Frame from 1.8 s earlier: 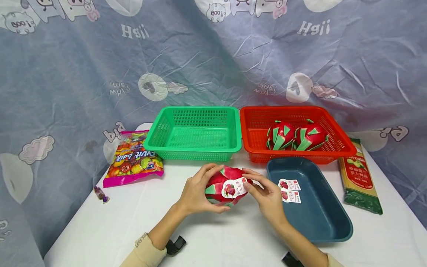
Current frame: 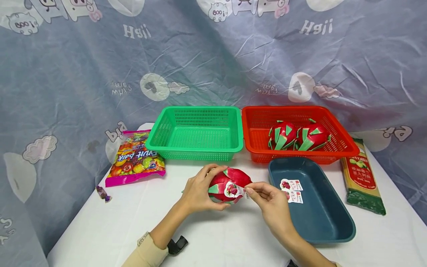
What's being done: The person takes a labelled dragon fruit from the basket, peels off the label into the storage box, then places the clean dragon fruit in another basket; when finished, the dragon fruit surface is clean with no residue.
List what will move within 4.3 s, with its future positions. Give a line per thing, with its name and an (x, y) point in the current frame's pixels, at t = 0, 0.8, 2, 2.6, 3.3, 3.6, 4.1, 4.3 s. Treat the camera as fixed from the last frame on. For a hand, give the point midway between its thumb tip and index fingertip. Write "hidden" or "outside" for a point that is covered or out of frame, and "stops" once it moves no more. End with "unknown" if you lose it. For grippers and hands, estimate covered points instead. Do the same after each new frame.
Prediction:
red dragon fruit with green scales: (230, 185) (222, 181) stops
white dragon fruit sticker label: (234, 191) (268, 182) (294, 207) stops
left hand: (233, 187) (226, 182) stops
right hand: (251, 189) (283, 176) (304, 201) (303, 204) (304, 197) (298, 200) (293, 202) (294, 202)

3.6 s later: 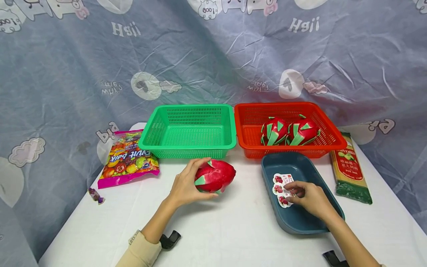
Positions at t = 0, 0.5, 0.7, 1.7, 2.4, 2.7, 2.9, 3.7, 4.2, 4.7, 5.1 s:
red dragon fruit with green scales: (215, 176) (215, 177) (215, 176) (214, 176) (214, 176) (213, 176) (214, 173) (259, 101) (264, 106) (259, 119) (259, 119)
left hand: (219, 177) (218, 177) (218, 177) (219, 177) (218, 176) (217, 176) (217, 173) (259, 101) (268, 104) (264, 116) (264, 118)
right hand: (290, 194) (286, 196) (286, 196) (298, 187) (354, 126) (345, 137) stops

